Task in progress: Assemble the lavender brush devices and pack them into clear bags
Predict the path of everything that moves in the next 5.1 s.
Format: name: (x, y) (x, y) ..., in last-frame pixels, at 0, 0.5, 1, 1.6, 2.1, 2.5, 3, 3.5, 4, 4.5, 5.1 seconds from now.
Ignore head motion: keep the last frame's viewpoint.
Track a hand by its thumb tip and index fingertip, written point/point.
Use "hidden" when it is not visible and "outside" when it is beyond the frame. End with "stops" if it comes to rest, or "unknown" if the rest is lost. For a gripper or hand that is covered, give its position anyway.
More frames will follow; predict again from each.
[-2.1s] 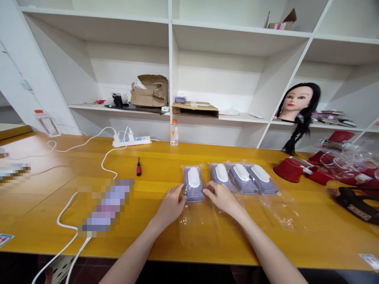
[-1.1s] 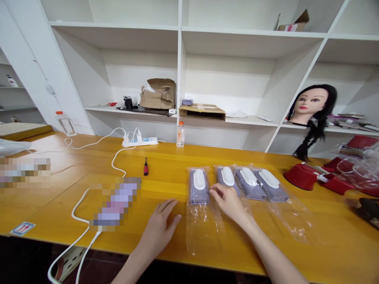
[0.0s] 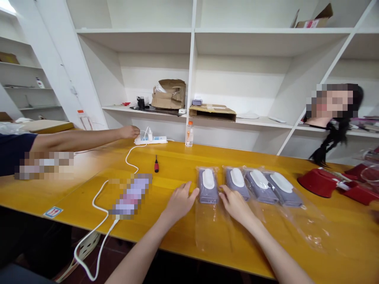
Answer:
lavender brush device body: (208, 187) (208, 187) (208, 187) (208, 187) (208, 187) (210, 186) (202, 186) (196, 172) (193, 169) (203, 182) (222, 211)
clear plastic bag: (211, 212) (211, 212) (211, 212) (211, 212) (211, 212) (213, 208) (203, 208) (203, 193) (200, 188) (200, 175) (192, 166)
white oval brush head: (208, 179) (208, 179) (208, 179) (208, 179) (208, 179) (210, 178) (203, 177) (195, 166) (190, 163) (204, 177) (225, 201)
lavender end cap: (208, 200) (208, 200) (208, 200) (208, 200) (208, 200) (212, 200) (201, 198) (200, 185) (199, 183) (213, 201) (241, 234)
left hand: (197, 190)/(192, 185) (200, 184)/(200, 190) (200, 185)/(200, 191) (201, 189)/(199, 192) (199, 190)/(197, 186) (206, 190)/(208, 187) (199, 184)/(204, 186) (197, 181)/(194, 171) (192, 175)/(190, 166) (197, 173)/(194, 163) (186, 161)/(186, 156)
right hand: (222, 192)/(218, 188) (220, 193)/(218, 185) (220, 194)/(218, 186) (218, 193)/(216, 193) (216, 200)/(217, 187) (217, 200)/(214, 184) (215, 196)/(210, 187) (216, 242)/(203, 230) (222, 216)/(213, 203) (218, 203)/(216, 199) (242, 218)/(237, 217)

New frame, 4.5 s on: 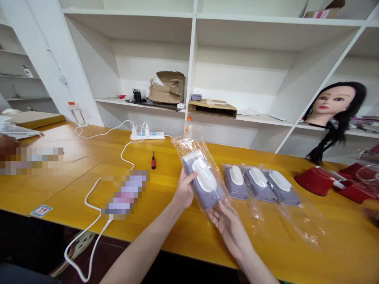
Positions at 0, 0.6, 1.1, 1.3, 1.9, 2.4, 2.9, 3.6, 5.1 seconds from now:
lavender brush device body: (203, 180) (222, 210) (247, 210) (227, 192) (204, 172) (204, 174) (204, 177) (203, 177) (194, 176)
clear plastic bag: (200, 174) (191, 164) (201, 182) stops
white oval brush head: (204, 175) (224, 200) (253, 201) (231, 183) (205, 168) (205, 172) (206, 174) (204, 174) (186, 182)
clear plastic roller cap: hidden (202, 183) (221, 180) (213, 165) (198, 147) (200, 150) (202, 152) (200, 151) (181, 157)
small white lint roller: hidden (203, 185) (222, 181) (215, 166) (199, 149) (200, 151) (202, 152) (200, 152) (182, 158)
lavender end cap: (212, 200) (241, 234) (272, 234) (238, 213) (208, 190) (208, 193) (207, 195) (206, 196) (206, 191)
left hand: (197, 171)/(193, 161) (185, 158)/(185, 153) (198, 174)/(190, 163) (196, 174)/(195, 167) (197, 170)/(200, 168) (197, 171)/(200, 169) (198, 172)/(201, 170) (197, 172)/(200, 172) (186, 167)/(194, 167)
right hand: (218, 202)/(216, 198) (242, 219)/(236, 216) (270, 219)/(267, 216) (240, 205)/(238, 201) (204, 191)/(205, 190) (204, 192)/(203, 192) (204, 197)/(207, 197) (203, 197)/(207, 197) (206, 198)/(208, 186)

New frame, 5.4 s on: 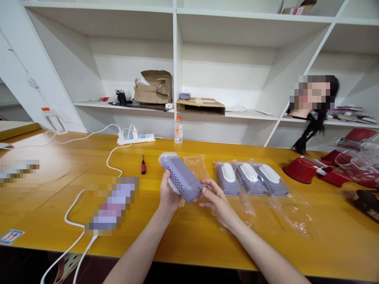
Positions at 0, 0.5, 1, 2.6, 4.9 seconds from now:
lavender brush device body: (181, 177) (198, 175) (192, 180) (193, 202) hidden
white oval brush head: (173, 185) (188, 176) (189, 171) (199, 198) hidden
clear plastic roller cap: (166, 158) (190, 149) hidden (206, 171) (189, 184)
small white lint roller: (168, 159) (191, 151) hidden hidden hidden
lavender end cap: (193, 192) (204, 196) (195, 197) (183, 220) hidden
left hand: (170, 168)/(181, 166) (185, 177)/(185, 165) (180, 172)/(193, 169) (199, 188)/(203, 187) unknown
right hand: (203, 189)/(201, 184) (201, 196)/(196, 189) (207, 181)/(192, 205) (204, 170)/(199, 171) (196, 184)/(197, 193)

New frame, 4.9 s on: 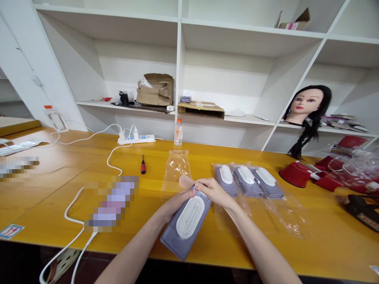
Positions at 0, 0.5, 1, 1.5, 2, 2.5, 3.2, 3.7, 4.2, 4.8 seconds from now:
lavender brush device body: hidden (186, 229) (185, 226) (177, 200) (183, 199) (183, 193) (183, 194) (177, 193) (176, 189) (176, 182)
white oval brush head: hidden (191, 225) (188, 221) (174, 191) (183, 190) (189, 185) (189, 186) (183, 188) (183, 184) (183, 175)
lavender end cap: hidden (174, 255) (173, 250) (177, 219) (185, 217) (185, 213) (186, 215) (180, 214) (181, 209) (179, 203)
right hand: (195, 184)/(195, 193) (196, 189)/(199, 198) (206, 174)/(205, 184) (199, 178)/(201, 181) (195, 176)/(194, 172) (188, 173)/(188, 174) (187, 173)/(189, 175) (185, 178)/(185, 181) (184, 171)/(185, 174) (182, 166)/(180, 166)

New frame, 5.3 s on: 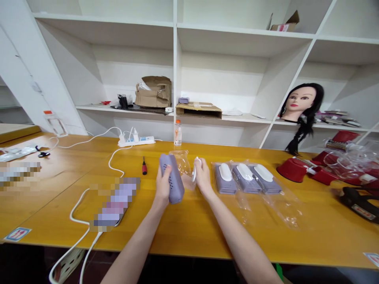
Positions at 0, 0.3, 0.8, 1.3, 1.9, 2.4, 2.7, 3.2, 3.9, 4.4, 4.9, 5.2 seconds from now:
lavender brush device body: (172, 178) (155, 167) (173, 177) (179, 181) (176, 171) (182, 178) (184, 180) (184, 181) (182, 177) (178, 176) (174, 174) (169, 174)
white oval brush head: (195, 170) (174, 188) hidden hidden (181, 196) stops
lavender end cap: (176, 196) (164, 179) (178, 196) (183, 201) (185, 185) (188, 196) (189, 200) (187, 202) (190, 195) (187, 191) stops
left hand: (166, 164)/(167, 160) (139, 158)/(157, 151) (160, 162)/(180, 160) (165, 168)/(189, 167) (179, 171)/(182, 166) (184, 178)/(190, 170) (183, 174)/(193, 176) (178, 171)/(195, 177) (191, 177)/(184, 167) (185, 176)/(183, 171) (176, 176)/(181, 167) (175, 175)/(173, 165)
right hand: (193, 162)/(190, 163) (172, 195)/(176, 182) (181, 193)/(178, 183) (184, 203)/(188, 198) (189, 192)/(191, 183) (186, 199)/(191, 197) (187, 205)/(192, 201) (185, 211)/(186, 200) (182, 204)/(187, 179) (179, 204)/(182, 179) (178, 200)/(188, 173) (187, 193)/(187, 181)

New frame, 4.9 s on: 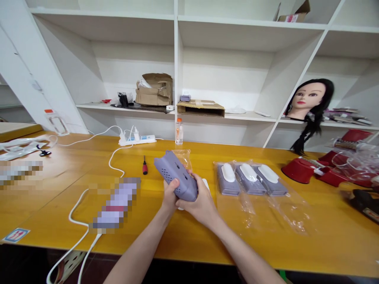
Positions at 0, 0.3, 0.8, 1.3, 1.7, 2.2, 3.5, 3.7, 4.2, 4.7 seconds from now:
lavender brush device body: (175, 176) (170, 176) (171, 178) (168, 175) (177, 175) (157, 167) (163, 177) (163, 177) (163, 177) (164, 172)
clear plastic roller cap: hidden hidden hidden hidden hidden (190, 184) (190, 184) (190, 184) (184, 180) (184, 181)
small white lint roller: (205, 184) (205, 184) (205, 184) (205, 184) (205, 184) (205, 184) (205, 184) (205, 184) (205, 184) (182, 166)
lavender end cap: (188, 192) (187, 191) (188, 192) (186, 188) (191, 190) (204, 191) (195, 175) (193, 175) (192, 172) hidden
left hand: (177, 177)/(182, 167) (176, 176)/(174, 165) (177, 178)/(177, 168) (172, 173)/(176, 165) (180, 176)/(182, 166) (163, 162)/(159, 161) (196, 198)/(194, 175) (187, 189)/(185, 176) (182, 181)/(179, 171) (169, 168)/(166, 164)
right hand: (179, 202)/(190, 174) (188, 195)/(188, 182) (191, 193)/(191, 190) (182, 203)/(187, 179) (183, 207)/(188, 178) (195, 194)/(202, 184) (199, 169)/(196, 165) (197, 168)/(194, 165) (199, 174)/(199, 167) (182, 170)/(179, 162)

